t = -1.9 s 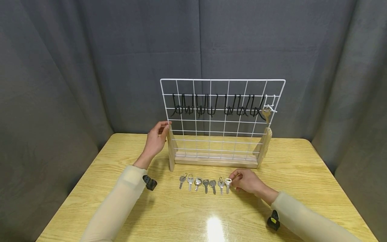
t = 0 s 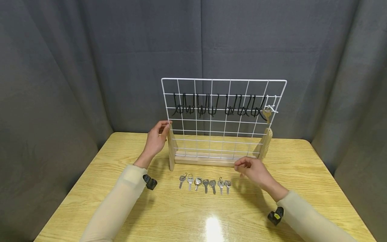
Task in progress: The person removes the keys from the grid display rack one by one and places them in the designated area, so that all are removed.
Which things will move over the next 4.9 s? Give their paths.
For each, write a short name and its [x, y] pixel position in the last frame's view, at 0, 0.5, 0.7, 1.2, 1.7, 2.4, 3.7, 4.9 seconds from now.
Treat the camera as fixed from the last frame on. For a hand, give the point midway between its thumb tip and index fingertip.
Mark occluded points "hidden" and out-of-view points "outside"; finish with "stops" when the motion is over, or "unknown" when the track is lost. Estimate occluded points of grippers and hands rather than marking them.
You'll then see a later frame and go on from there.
silver key with broad head: [268, 114] [268, 114] [268, 114] [268, 114] [268, 114] [268, 114] [266, 115] [272, 122]
right hand: [234, 164] [237, 157] [238, 155] [242, 148] [249, 140] [259, 127] [264, 115] [270, 121]

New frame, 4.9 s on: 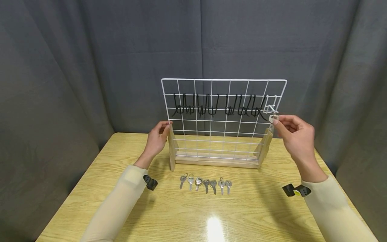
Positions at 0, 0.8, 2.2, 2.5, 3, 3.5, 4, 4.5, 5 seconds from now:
silver key with broad head: [273, 122] [271, 126] [254, 147] [249, 152] [245, 159] [240, 168] [237, 175] [236, 180] [236, 183]
right hand: [270, 121] [270, 124] [252, 142] [248, 147] [244, 155] [239, 163] [236, 169] [235, 174] [236, 177]

